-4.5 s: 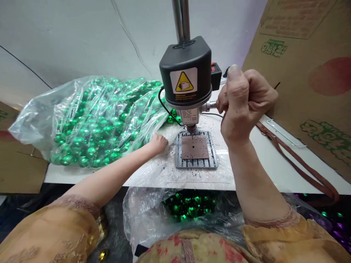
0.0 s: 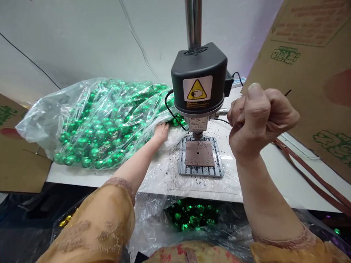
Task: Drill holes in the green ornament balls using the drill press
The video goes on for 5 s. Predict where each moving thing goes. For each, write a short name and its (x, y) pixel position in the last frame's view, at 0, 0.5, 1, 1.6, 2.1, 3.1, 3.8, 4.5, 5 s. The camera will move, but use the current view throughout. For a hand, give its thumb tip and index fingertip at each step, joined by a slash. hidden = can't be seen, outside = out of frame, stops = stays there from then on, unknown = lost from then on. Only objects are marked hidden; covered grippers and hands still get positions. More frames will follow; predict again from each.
green ornament ball: hidden (179, 139) (192, 146) (198, 149) (199, 149) (198, 149) (199, 195) hidden hidden
drill press feed lever: (229, 113) (230, 115) (233, 115) (234, 115) (231, 118) (230, 121) (233, 113) stops
left hand: (175, 130)/(172, 128) (183, 141)/(180, 131) (193, 144)/(190, 139) (203, 152)/(197, 142) (203, 152)/(198, 142) (204, 152)/(198, 142) (209, 209)/(202, 189) unknown
right hand: (252, 86)/(250, 124) (252, 88)/(247, 126) (254, 89)/(249, 124) (254, 90)/(248, 125) (249, 111)/(248, 135) (237, 131)/(244, 149) (252, 73)/(249, 112) (250, 80)/(248, 120) (254, 78)/(249, 120)

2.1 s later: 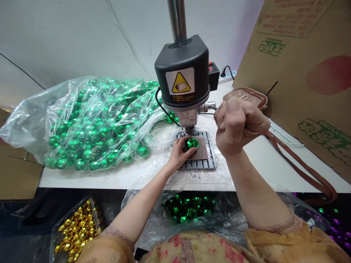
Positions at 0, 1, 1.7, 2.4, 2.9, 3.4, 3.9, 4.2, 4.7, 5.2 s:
green ornament ball: (192, 144) (192, 144) (193, 188) hidden hidden hidden hidden hidden hidden hidden
green ornament ball: hidden hidden hidden hidden (170, 134) (187, 143) (191, 144) stops
left hand: (196, 147)/(191, 137) (197, 146)/(191, 137) (203, 200)/(196, 182) unknown
right hand: (230, 102)/(233, 126) (222, 123)/(231, 140) (229, 63)/(231, 103) (229, 71)/(231, 111) (230, 68)/(232, 110) (233, 72)/(231, 113) (233, 75)/(231, 113) (232, 90)/(230, 123) (229, 106)/(234, 130) (224, 116)/(233, 137)

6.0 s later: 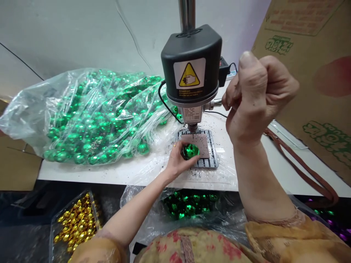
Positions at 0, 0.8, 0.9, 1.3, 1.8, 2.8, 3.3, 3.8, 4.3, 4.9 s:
green ornament ball: hidden hidden (179, 118) (166, 128) (187, 143) (189, 142) (193, 142) stops
drill press feed lever: (225, 101) (222, 100) (222, 99) (224, 102) (229, 103) (232, 102) (232, 103) (224, 105) (222, 109) (222, 112)
right hand: (243, 55)/(246, 96) (247, 58)/(244, 104) (247, 59)/(245, 104) (246, 57)/(244, 104) (250, 64)/(240, 107) (254, 64)/(239, 109) (248, 66)/(240, 110) (241, 99)/(240, 128) (235, 113)/(241, 136) (230, 120)/(238, 141)

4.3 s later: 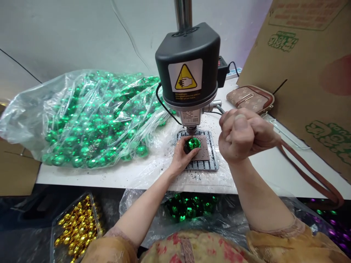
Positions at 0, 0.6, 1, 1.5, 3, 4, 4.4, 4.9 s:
green ornament ball: (194, 144) (194, 144) (194, 171) hidden hidden hidden hidden hidden
drill press feed lever: (222, 112) (222, 115) (224, 108) (219, 110) (217, 107) (215, 105) (217, 107) (217, 108)
large clear plastic bag of green balls: (91, 120) (91, 120) (91, 120) (91, 120) hidden (69, 124) (80, 124) (84, 125)
left hand: (199, 147)/(192, 138) (200, 148)/(193, 137) (205, 173)/(195, 163) (192, 220)/(201, 218) unknown
right hand: (236, 117)/(242, 141) (231, 124)/(240, 146) (240, 55)/(245, 98) (232, 65)/(242, 107) (228, 65)/(243, 106) (233, 66)/(242, 105) (243, 66)/(240, 106) (245, 66)/(246, 110)

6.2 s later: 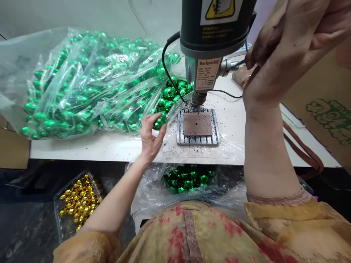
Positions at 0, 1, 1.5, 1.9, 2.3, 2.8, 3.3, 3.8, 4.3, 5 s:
green ornament ball: (159, 121) (178, 137) (184, 120) (191, 119) (195, 120) (196, 120) (196, 120) (197, 120) (196, 120) hidden
drill press feed lever: hidden (250, 54) (254, 48) (257, 45) (255, 46) (249, 55) (243, 62) (241, 67) (246, 55) (249, 43)
left hand: (165, 124)/(162, 116) (178, 137)/(178, 134) (183, 115)/(180, 114) (192, 117)/(186, 112) (199, 122)/(193, 113) (201, 123)/(195, 113) (201, 123)/(196, 114) (202, 123)/(196, 114) (201, 124)/(194, 115) (176, 141)/(183, 137)

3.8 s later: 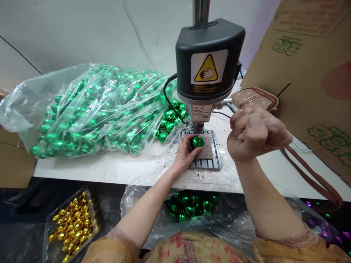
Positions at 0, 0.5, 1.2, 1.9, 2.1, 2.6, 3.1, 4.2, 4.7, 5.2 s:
green ornament ball: hidden hidden hidden (180, 141) (184, 139) (186, 141) (191, 138) (198, 142) stops
drill press feed lever: (234, 109) (236, 103) (238, 94) (239, 96) (239, 96) (241, 96) (244, 96) (240, 100) (235, 105) (233, 108)
left hand: (203, 146)/(197, 136) (202, 147)/(195, 137) (177, 164)/(184, 160) (178, 140)/(177, 132) (180, 135)/(181, 131) (181, 135)/(184, 135) (194, 139)/(190, 129) (203, 148)/(197, 135) stops
right hand: (249, 115)/(252, 138) (262, 84)/(256, 123) (272, 32)/(263, 85) (274, 33)/(263, 82) (274, 31)/(266, 82) (277, 31)/(265, 86) (284, 27)/(268, 88) (273, 57)/(268, 106) (261, 97)/(258, 131) (247, 114)/(253, 138)

